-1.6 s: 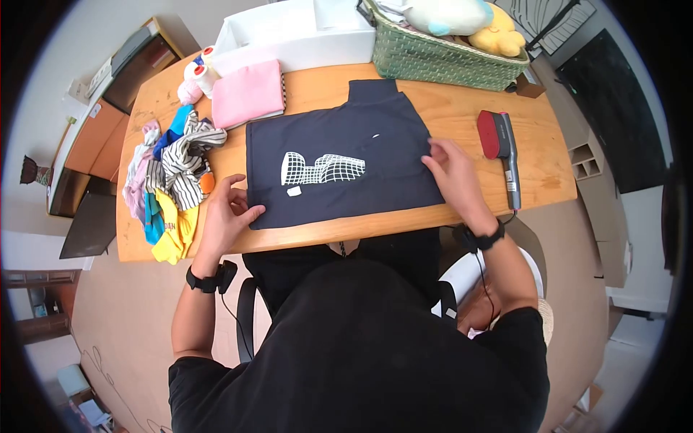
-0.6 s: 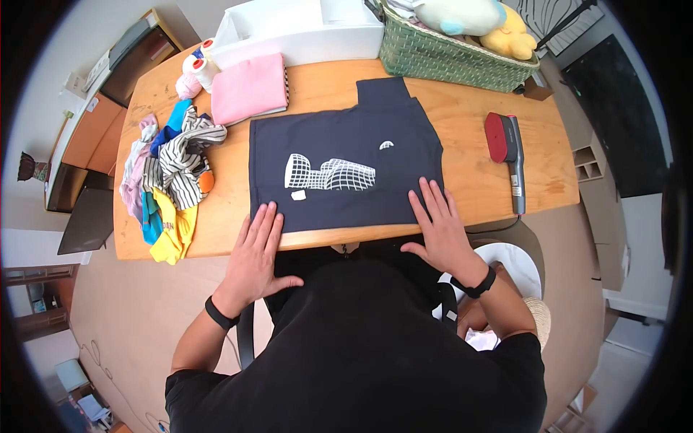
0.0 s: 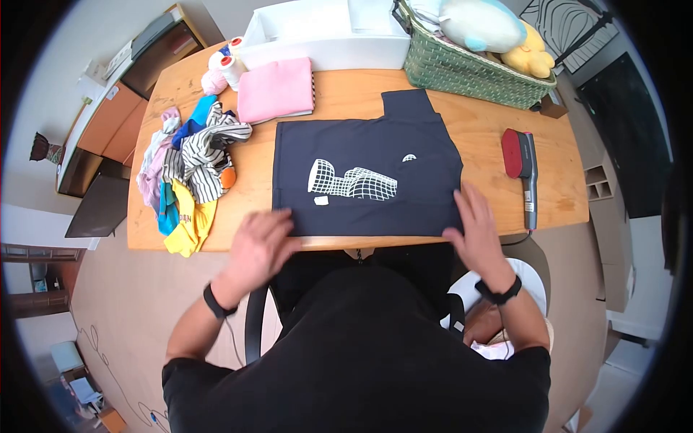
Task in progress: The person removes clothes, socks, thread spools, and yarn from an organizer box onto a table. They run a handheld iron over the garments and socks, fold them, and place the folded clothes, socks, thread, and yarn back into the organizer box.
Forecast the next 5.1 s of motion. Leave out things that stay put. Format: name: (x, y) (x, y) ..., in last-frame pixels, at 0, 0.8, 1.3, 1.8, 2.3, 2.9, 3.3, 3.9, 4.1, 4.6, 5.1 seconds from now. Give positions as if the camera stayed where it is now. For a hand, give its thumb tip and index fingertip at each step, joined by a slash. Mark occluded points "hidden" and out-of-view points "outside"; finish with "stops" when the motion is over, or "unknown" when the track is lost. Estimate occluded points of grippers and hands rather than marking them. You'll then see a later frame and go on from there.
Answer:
navy printed T-shirt: (368, 176) (371, 180) (374, 193) (371, 195) (373, 194) (366, 195) (370, 194) (373, 193) (375, 191) (377, 195) (387, 190)
left hand: (296, 245)/(291, 219) (316, 126)/(317, 125) (294, 154)/(296, 151) (288, 186)/(290, 185) (279, 188)/(283, 183) (274, 191)/(277, 185) (323, 214)/(331, 202) (394, 230)/(394, 223) (386, 230)/(392, 220) (300, 174)/(298, 155) (322, 145)/(323, 137)
right hand: (443, 230)/(458, 188) (409, 105)/(403, 99) (443, 155)/(439, 144) (445, 217)/(440, 204) (466, 160)/(464, 155) (428, 228)/(428, 213) (431, 221)/(433, 209) (440, 229)/(439, 222) (446, 215)/(448, 205) (451, 167)/(454, 158) (469, 174)/(477, 172)

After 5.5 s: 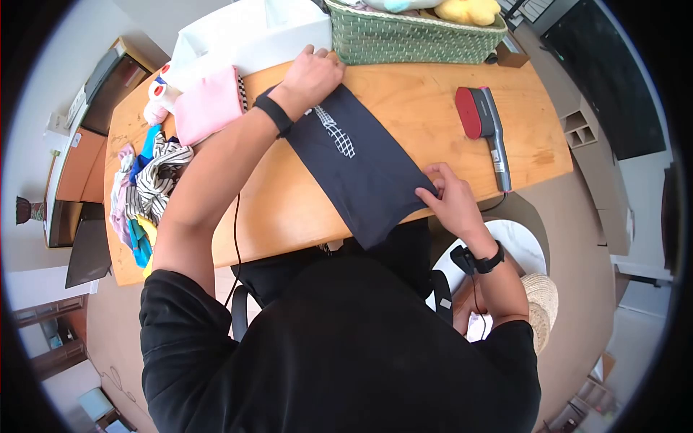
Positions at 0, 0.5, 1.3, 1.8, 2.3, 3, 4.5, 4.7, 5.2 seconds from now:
navy printed T-shirt: (355, 160) (344, 152) (325, 173) (324, 191) (324, 166) (322, 165) (330, 155) stops
left hand: (328, 80)/(330, 77) (358, 239)/(378, 211) (288, 250)/(302, 235) (293, 251)/(298, 240) (290, 178)/(287, 184) (281, 184)/(270, 163) (291, 140)/(286, 141) (288, 169)/(281, 164) (292, 173)/(284, 169)
right hand: (422, 191)/(430, 172) (418, 222)/(411, 186) (381, 232)/(359, 221) (379, 242)/(363, 231) (364, 177)/(370, 176) (371, 180)/(379, 153) (366, 134)/(369, 131) (378, 153)/(384, 147) (377, 156)/(384, 148)

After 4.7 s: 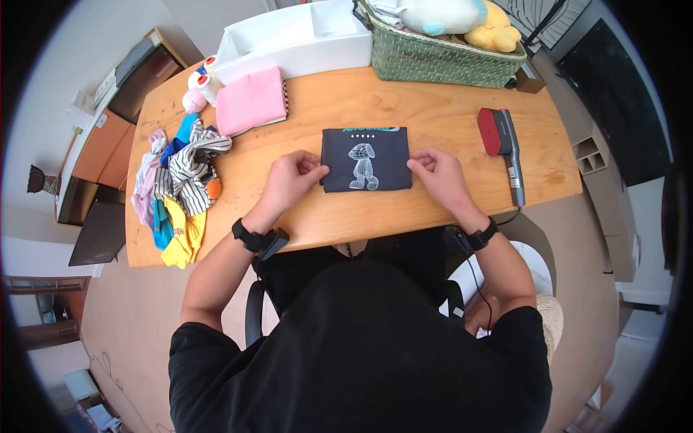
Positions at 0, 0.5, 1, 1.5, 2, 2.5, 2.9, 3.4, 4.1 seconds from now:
navy printed T-shirt: (365, 160) (366, 161) (364, 160) (367, 160) (326, 146) (250, 98) stops
pink sleeveless top: (144, 188) (144, 188) (144, 188) (144, 188) (144, 188) (144, 188) (144, 188) (146, 194) (162, 147)
left hand: (325, 168)/(318, 163) (329, 171)/(321, 167) (368, 194)/(346, 131) (347, 163)/(325, 136) (296, 146)/(290, 128) (226, 100)/(210, 92) (219, 119)/(208, 111) (144, 189)/(139, 183) (123, 96)/(120, 81)
right hand: (409, 161)/(414, 156) (407, 164)/(414, 157) (370, 183)/(382, 132) (393, 149)/(412, 129) (353, 132)/(356, 115) (270, 81)/(283, 71) (273, 109)/(268, 95) (373, 196)/(374, 182) (338, 217)/(356, 167)

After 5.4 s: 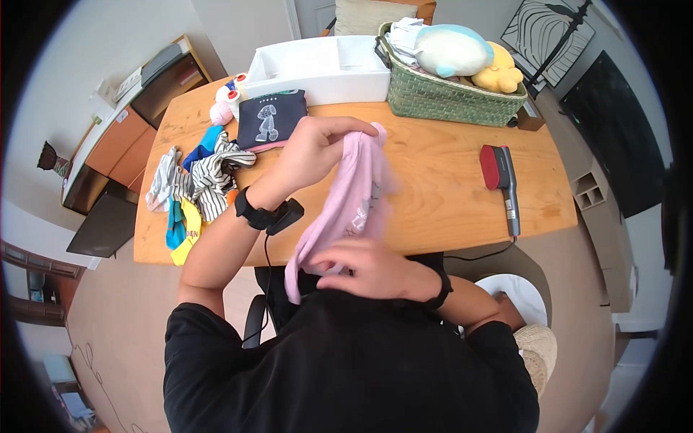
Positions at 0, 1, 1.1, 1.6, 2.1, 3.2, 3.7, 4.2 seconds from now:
pink sleeveless top: (349, 206) (412, 257) (400, 253) (342, 131) (364, 214) stops
left hand: (355, 140)/(370, 132) (321, 284)/(320, 275) (306, 263)/(304, 256) (234, 91)/(237, 88) (297, 280)/(302, 273) (322, 235)/(302, 180) (343, 227)/(332, 170) (289, 176)/(284, 157)
right hand: (327, 283)/(322, 262) (471, 241)/(475, 230) (473, 229)/(480, 220) (465, 120)/(474, 113) (447, 237)/(449, 228) unknown

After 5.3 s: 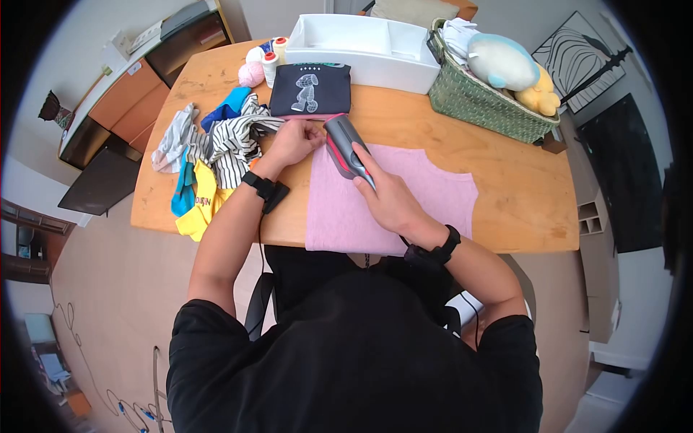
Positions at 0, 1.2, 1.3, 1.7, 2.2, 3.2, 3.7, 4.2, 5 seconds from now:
gray and red handheld iron: (350, 154) (443, 185) (453, 187) (479, 189) (408, 194) (396, 210) (468, 221) (508, 199) (518, 179)
right hand: (359, 183)/(359, 144) (450, 218)/(453, 182) (458, 221)/(463, 186) (480, 221)/(488, 190) (424, 232)/(422, 195) (409, 255)/(407, 217) (467, 257)/(477, 226) (507, 219)/(521, 198) (464, 184)/(468, 171)

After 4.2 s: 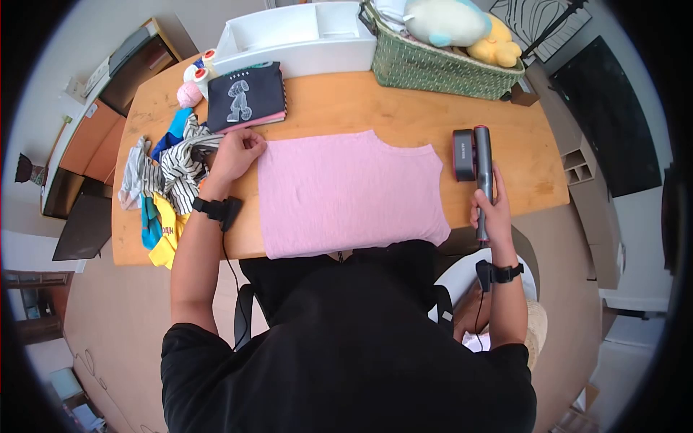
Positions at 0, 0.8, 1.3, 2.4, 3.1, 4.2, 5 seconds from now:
pink sleeveless top: (349, 196) (352, 197) (346, 167) stops
gray and red handheld iron: (476, 166) (486, 141) (486, 141) (484, 143) (378, 179) (305, 231) (375, 205)
left hand: (264, 145)/(260, 146) (273, 150)/(264, 145) (265, 103)/(261, 96) (295, 236)/(280, 195) (279, 212)/(273, 186) (270, 218)/(274, 188) (279, 219)/(285, 190)
right hand: (478, 188)/(492, 162) (425, 157)/(427, 143) (427, 114)/(432, 103) (486, 174)/(502, 157) (409, 221)/(404, 174) (341, 267)/(323, 228) (397, 248)/(396, 207)

